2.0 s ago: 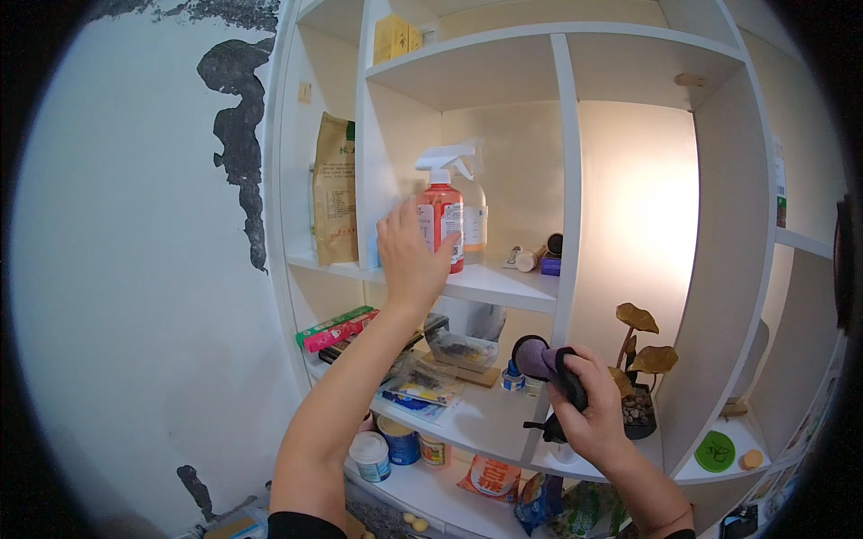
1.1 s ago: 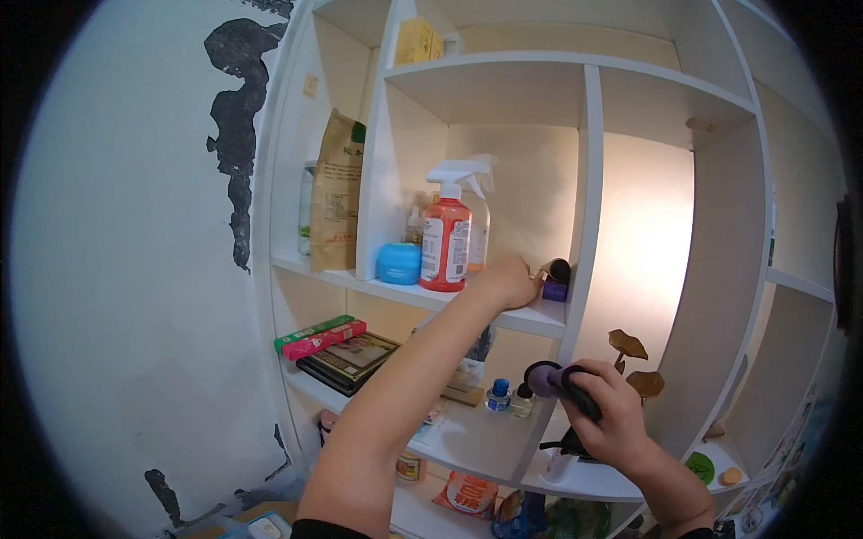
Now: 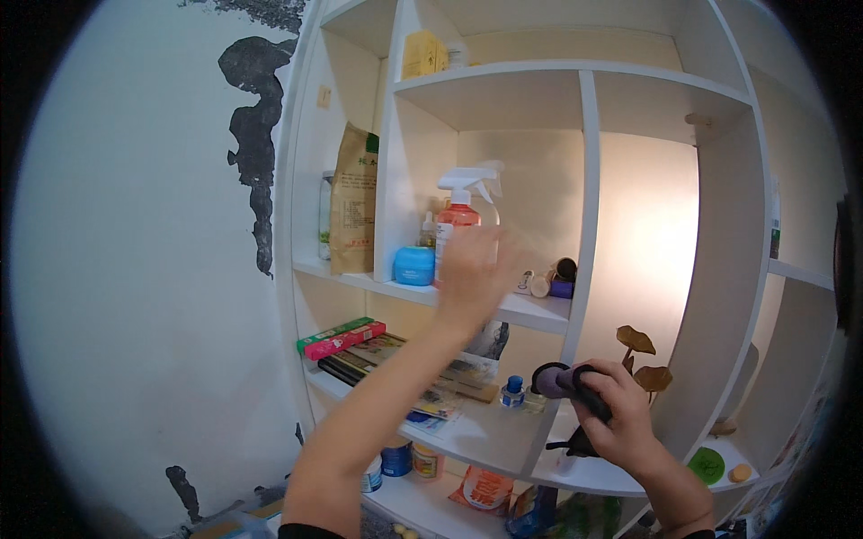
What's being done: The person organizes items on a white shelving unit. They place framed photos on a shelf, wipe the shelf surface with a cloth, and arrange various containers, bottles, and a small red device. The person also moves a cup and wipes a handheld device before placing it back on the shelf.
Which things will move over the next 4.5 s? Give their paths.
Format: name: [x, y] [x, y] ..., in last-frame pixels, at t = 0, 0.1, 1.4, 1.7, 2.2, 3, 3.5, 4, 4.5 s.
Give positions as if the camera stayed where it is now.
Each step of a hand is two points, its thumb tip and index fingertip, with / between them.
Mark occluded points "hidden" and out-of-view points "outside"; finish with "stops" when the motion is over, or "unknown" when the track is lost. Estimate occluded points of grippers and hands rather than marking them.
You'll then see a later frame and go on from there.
red spray bottle: [454, 222] [454, 222] [454, 222] [454, 222] [458, 241] [422, 234] [415, 238] stops
light blue round jar: [414, 265] [414, 265] [550, 285] stops
clear spray bottle: [488, 213] [488, 213] [488, 213] [488, 213] [488, 213] [488, 213] [483, 217] [506, 229] [517, 230]
left hand: [513, 256]/[499, 232] [479, 255]/[466, 230] [546, 303]/[545, 255] [541, 295]/[532, 250] [465, 260]/[430, 239] [470, 254]/[447, 222] [494, 247]/[457, 214] [515, 253]/[485, 213] [509, 248]/[495, 220]

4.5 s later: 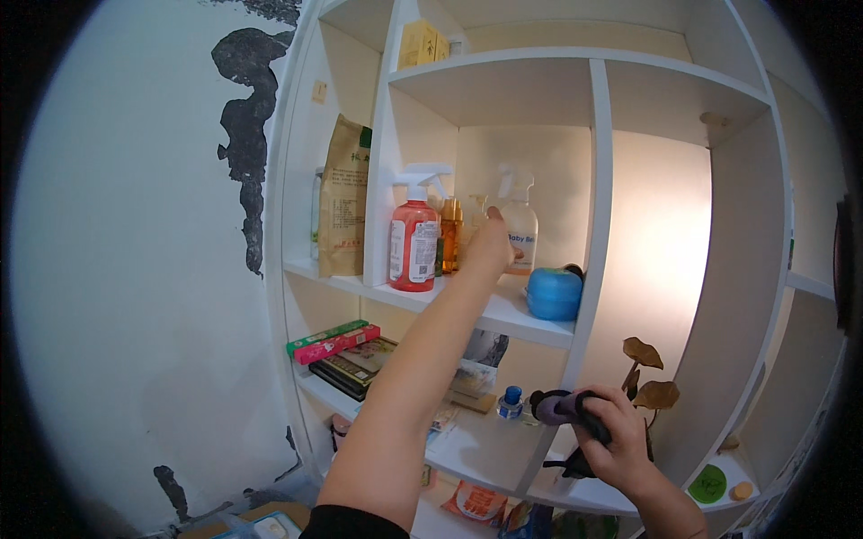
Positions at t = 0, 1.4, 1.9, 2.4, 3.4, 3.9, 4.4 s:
purple and black cloth: hidden [449, 485] outside hidden hidden hidden hidden
left hand: [511, 253]/[496, 222] [300, 535]/[294, 525] unknown

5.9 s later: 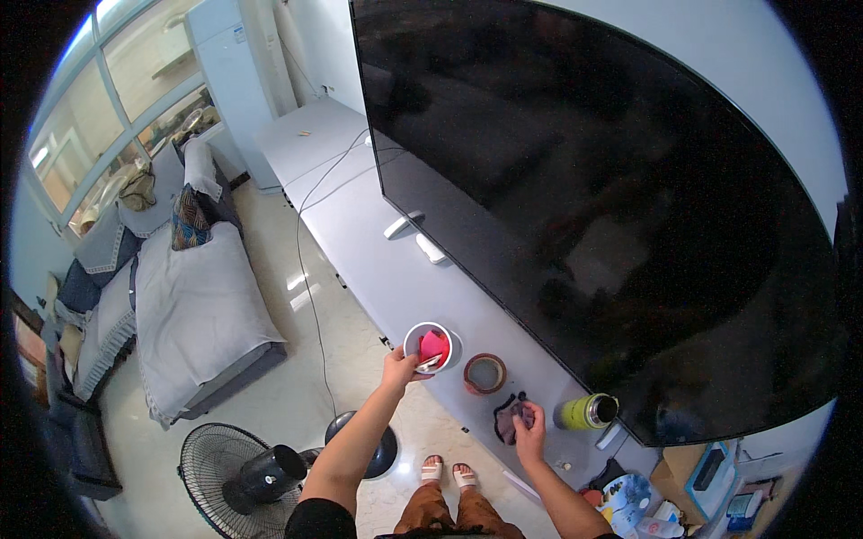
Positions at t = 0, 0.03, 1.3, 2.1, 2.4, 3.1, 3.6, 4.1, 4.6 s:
purple and black cloth: [511, 418] [511, 415] [594, 533] hidden outside hidden outside hidden hidden
white cup with pink items inside: [430, 348] [429, 350] [576, 526] hidden hidden hidden hidden hidden hidden
left hand: [417, 360]/[420, 346] [415, 363]/[419, 348] [546, 508]/[549, 502] outside outside outside unknown
right hand: [513, 418]/[522, 403] [512, 415]/[523, 398] outside/[605, 533] unknown

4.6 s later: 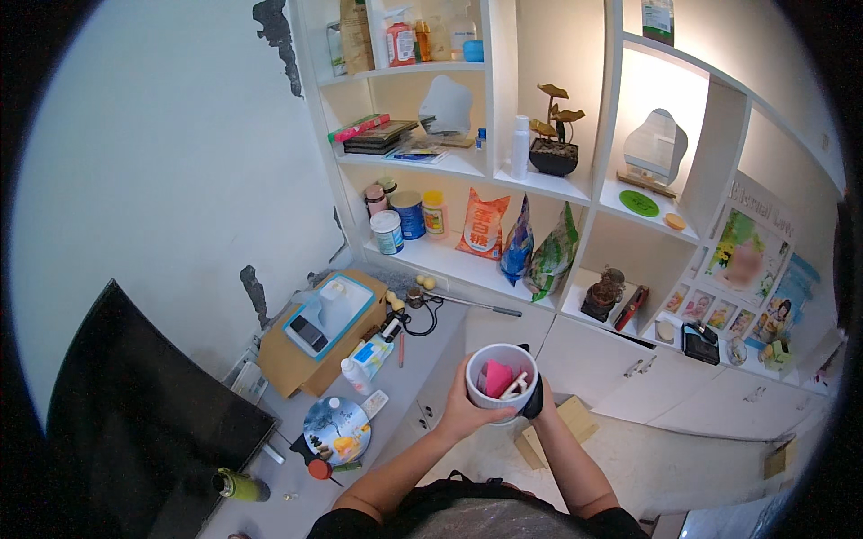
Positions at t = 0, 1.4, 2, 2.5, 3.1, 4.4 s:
purple and black cloth: [534, 398] [509, 387] [478, 372] [506, 375] [527, 376] [492, 365]
white cup with pink items inside: [502, 377] [476, 367] [450, 357] [467, 363] [487, 388] [464, 336]
left hand: [512, 409]/[480, 354] [492, 404]/[460, 348] [467, 378]/[445, 350] [485, 396]/[447, 348] [503, 420]/[463, 363] [484, 358]/[450, 330]
right hand: [527, 368]/[515, 364] [510, 368]/[501, 363] [480, 379]/[486, 344] [509, 357]/[500, 348] [518, 365]/[499, 362] [494, 359]/[495, 356]

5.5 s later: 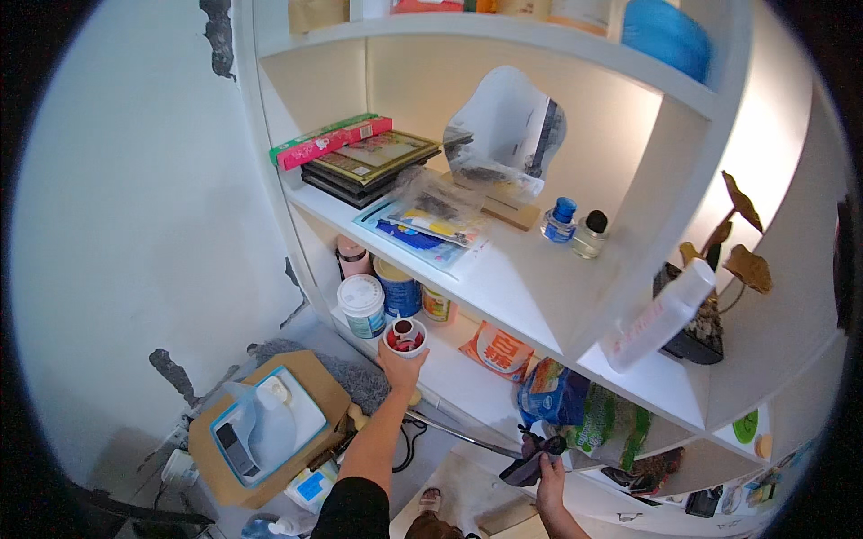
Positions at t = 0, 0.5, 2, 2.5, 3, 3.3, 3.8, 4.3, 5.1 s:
purple and black cloth: [531, 458] [520, 458] [450, 525] outside outside outside outside outside outside
white cup with pink items inside: [406, 338] [405, 318] stops
left hand: [427, 352]/[390, 334] [424, 338]/[381, 321] outside outside outside outside outside outside/[560, 512] [641, 493]/[636, 469]
right hand: [545, 455]/[540, 450] [534, 453]/[529, 450] [461, 514]/[452, 506] [419, 536]/[409, 534] outside outside outside outside outside

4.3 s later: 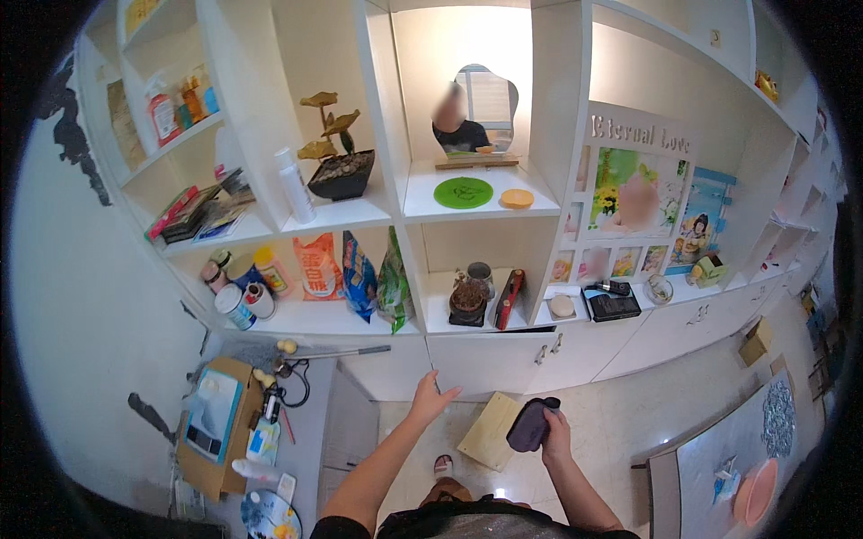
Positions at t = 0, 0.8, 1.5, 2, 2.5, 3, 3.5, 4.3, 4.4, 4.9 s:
purple and black cloth: [531, 424] [538, 432] [503, 346] [506, 365] [540, 376] [497, 368] [479, 371] [486, 382] [492, 384] [521, 353]
red handheld media player: [510, 299] [511, 295] [510, 333] [500, 355] [483, 367] [454, 372] [443, 392] [448, 396] [449, 392] [457, 385]
left hand: [458, 391]/[434, 372] [520, 329]/[498, 313] [489, 373]/[489, 363] [482, 391]/[480, 377] [458, 382]/[453, 363] [448, 396]/[436, 369] [442, 409]/[440, 379] [441, 418]/[441, 386] [438, 416]/[438, 384] [437, 410]/[434, 381]
right hand: [548, 410]/[543, 407] [556, 426]/[557, 423] [494, 374]/[499, 345] [509, 373]/[512, 341] [527, 369]/[534, 359] [505, 381]/[510, 350] [483, 384]/[466, 371] [496, 391]/[479, 383] [506, 386]/[491, 379] [535, 353]/[525, 356]

